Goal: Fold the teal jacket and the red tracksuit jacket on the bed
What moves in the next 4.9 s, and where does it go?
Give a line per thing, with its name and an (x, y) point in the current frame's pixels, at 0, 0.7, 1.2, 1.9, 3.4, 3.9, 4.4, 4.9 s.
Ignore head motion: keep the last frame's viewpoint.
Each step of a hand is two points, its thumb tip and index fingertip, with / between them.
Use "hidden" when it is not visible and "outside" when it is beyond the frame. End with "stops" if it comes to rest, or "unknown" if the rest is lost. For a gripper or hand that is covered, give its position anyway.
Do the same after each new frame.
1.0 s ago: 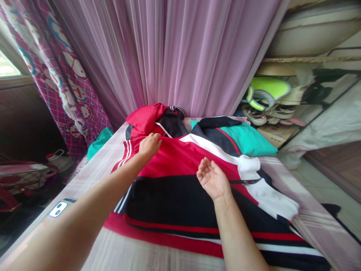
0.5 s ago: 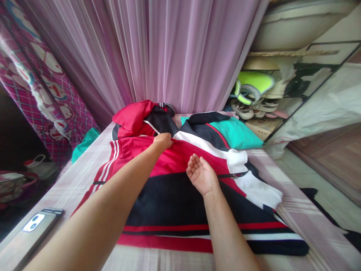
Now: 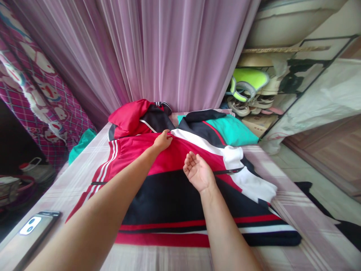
left hand: (171, 138)/(170, 132) (173, 187)/(173, 171) (173, 188)/(173, 172) (173, 188)/(173, 172) (175, 188)/(173, 173) (175, 188)/(174, 172) (175, 188)/(174, 172) (128, 162)/(130, 154)
right hand: (193, 155)/(192, 153) (211, 145)/(208, 143) (219, 144)/(220, 143) (206, 135)/(208, 134) (180, 130)/(177, 127) (181, 122)/(183, 123) (171, 139)/(170, 134) (177, 157)/(175, 150)

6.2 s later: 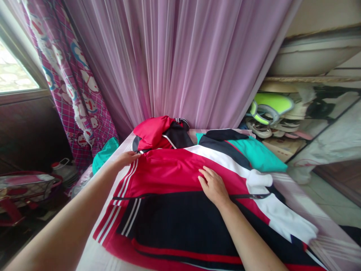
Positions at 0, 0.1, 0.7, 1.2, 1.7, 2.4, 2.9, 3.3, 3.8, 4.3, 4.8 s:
left hand: (143, 155)/(137, 160) (143, 161)/(137, 164) (136, 157)/(134, 157) (139, 156)/(139, 155) (139, 156)/(139, 153) (153, 172)/(154, 161) (150, 172)/(152, 164) (161, 217)/(163, 199) (147, 217)/(153, 210) (139, 233)/(144, 220) (112, 251)/(121, 230)
right hand: (200, 176)/(197, 170) (200, 176)/(197, 170) (200, 176)/(198, 169) (203, 152)/(200, 147) (201, 143)/(202, 141) (215, 163)/(213, 154) (223, 188)/(218, 176) (218, 209)/(214, 195) (239, 232)/(231, 215) (282, 251)/(267, 235) outside/(282, 252)

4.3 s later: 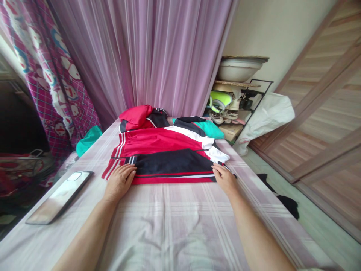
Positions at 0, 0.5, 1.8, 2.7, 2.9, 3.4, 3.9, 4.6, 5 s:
red, black and white tracksuit jacket: (168, 152) (171, 154) (169, 159) stops
left hand: (135, 172)/(137, 170) (116, 186)/(120, 177) (109, 191)/(114, 186) (135, 190)/(138, 183) (136, 190)/(138, 183) (136, 191)/(138, 184) (135, 191)/(138, 185) (137, 180)/(134, 186) (176, 173)/(171, 165)
right hand: (214, 169)/(209, 167) (224, 179)/(216, 173) (227, 178)/(220, 179) (229, 175)/(228, 173) (232, 174)/(230, 173) (201, 178)/(199, 172) (173, 167)/(172, 159) (197, 165)/(195, 158) (197, 165)/(195, 159)

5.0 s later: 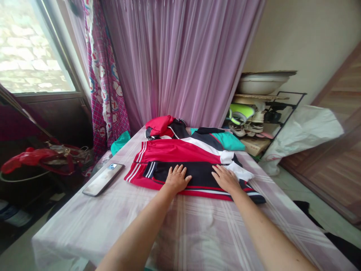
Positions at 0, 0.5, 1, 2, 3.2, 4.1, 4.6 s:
left hand: (192, 175)/(188, 168) (168, 173)/(167, 167) (171, 166)/(169, 163) (171, 170)/(170, 162) (156, 143)/(156, 142) (168, 150)/(167, 145) (162, 159)/(162, 158)
right hand: (214, 172)/(213, 166) (214, 173)/(213, 167) (188, 163)/(185, 164) (204, 160)/(201, 162) stops

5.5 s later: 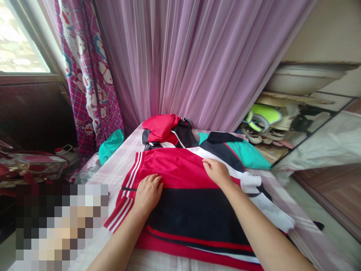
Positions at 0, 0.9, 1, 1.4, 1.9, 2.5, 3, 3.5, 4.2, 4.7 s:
right hand: (205, 163)/(201, 162) (185, 145)/(186, 146) (185, 146)/(184, 146) (161, 153)/(161, 149) (161, 149)/(160, 147) (152, 161)/(150, 154) (196, 151)/(197, 147) (199, 146)/(199, 145) (193, 161)/(192, 155) (202, 177)/(199, 168)

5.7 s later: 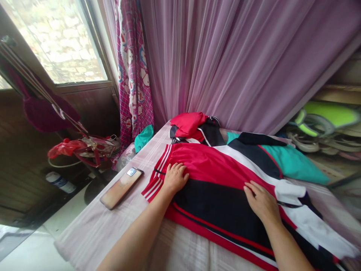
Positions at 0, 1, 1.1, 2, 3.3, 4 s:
right hand: (246, 187)/(244, 183) (247, 187)/(244, 184) (247, 187)/(244, 184) (258, 183)/(255, 179) (252, 175)/(251, 169) (245, 183)/(244, 178)

